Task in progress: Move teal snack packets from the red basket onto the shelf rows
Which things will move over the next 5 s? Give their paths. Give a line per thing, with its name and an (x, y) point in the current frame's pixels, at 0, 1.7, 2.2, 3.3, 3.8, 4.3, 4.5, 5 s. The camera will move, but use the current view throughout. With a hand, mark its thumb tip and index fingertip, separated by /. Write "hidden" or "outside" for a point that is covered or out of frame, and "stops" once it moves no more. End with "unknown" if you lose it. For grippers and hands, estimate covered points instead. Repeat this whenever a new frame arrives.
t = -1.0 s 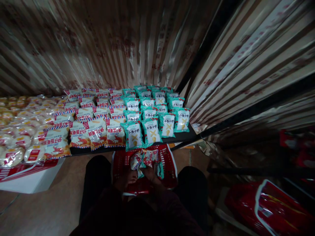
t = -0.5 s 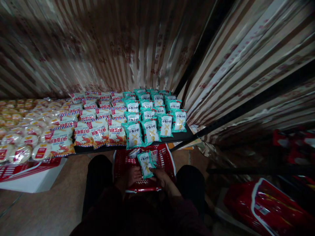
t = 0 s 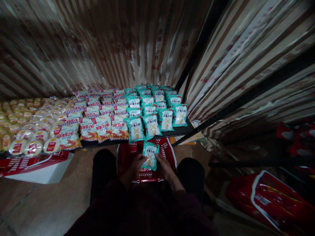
teal snack packet: (150, 157) (150, 157) (148, 161) (151, 158) (156, 158) (163, 162) (170, 158) (186, 142)
right hand: (154, 155)/(153, 153) (150, 167)/(151, 159) (153, 163)/(154, 157) (153, 164)/(153, 158) (156, 164)/(156, 158) (166, 165)/(165, 161) (175, 161)/(171, 158) (189, 145)/(187, 143)

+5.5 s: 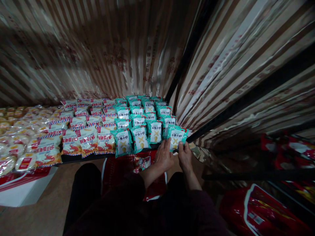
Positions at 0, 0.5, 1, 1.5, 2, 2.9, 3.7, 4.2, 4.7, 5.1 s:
teal snack packet: (176, 138) (174, 134) (173, 132) (174, 132) (175, 132) (174, 127) (173, 124) (173, 125) (173, 126) (172, 127)
left hand: (171, 154)/(170, 138) (172, 151)/(172, 138) (171, 151)/(173, 140) (175, 151)/(173, 138) (171, 137)/(166, 131) (175, 129)/(164, 122) (175, 129)/(165, 121) unknown
right hand: (181, 142)/(177, 140) (180, 137)/(177, 138) (178, 136)/(181, 130) (176, 137)/(183, 129) (171, 135)/(183, 128) (174, 131)/(185, 123) (172, 130)/(182, 121) unknown

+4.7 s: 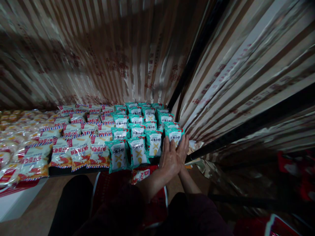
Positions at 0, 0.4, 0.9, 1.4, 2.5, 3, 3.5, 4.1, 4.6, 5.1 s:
teal snack packet: (175, 138) (173, 140) (174, 141) (174, 140) (177, 141) (177, 141) (177, 140) (179, 144) stops
left hand: (177, 154)/(176, 140) (170, 168)/(171, 152) (174, 170)/(172, 152) (176, 167)/(173, 151) (174, 159)/(175, 147) (175, 157)/(177, 149) (176, 157)/(174, 145) (162, 155)/(154, 144) (160, 149)/(152, 141) (160, 151)/(152, 140)
right hand: (172, 143)/(184, 136) (168, 143)/(183, 137) (173, 147)/(184, 138) (176, 147)/(183, 137) (174, 158)/(181, 148) (176, 157)/(181, 148) (176, 156)/(179, 145) (158, 150)/(161, 138) (155, 139)/(159, 134) (154, 137)/(158, 134)

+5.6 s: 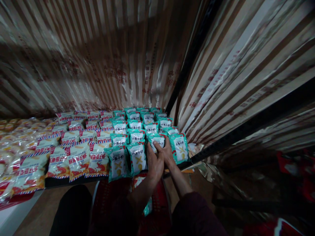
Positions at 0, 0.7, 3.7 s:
left hand: (160, 151)/(148, 143) (156, 142)/(148, 140) (154, 141)/(146, 137)

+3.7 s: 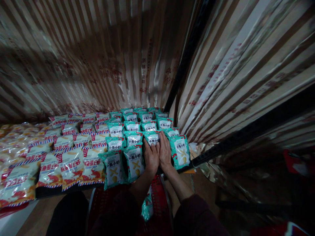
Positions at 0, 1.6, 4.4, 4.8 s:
teal snack packet: (147, 207) (147, 207) (136, 205) (130, 204)
right hand: (158, 144)/(160, 133) (162, 154)/(162, 143) (140, 207)/(136, 198) (136, 199)/(135, 195)

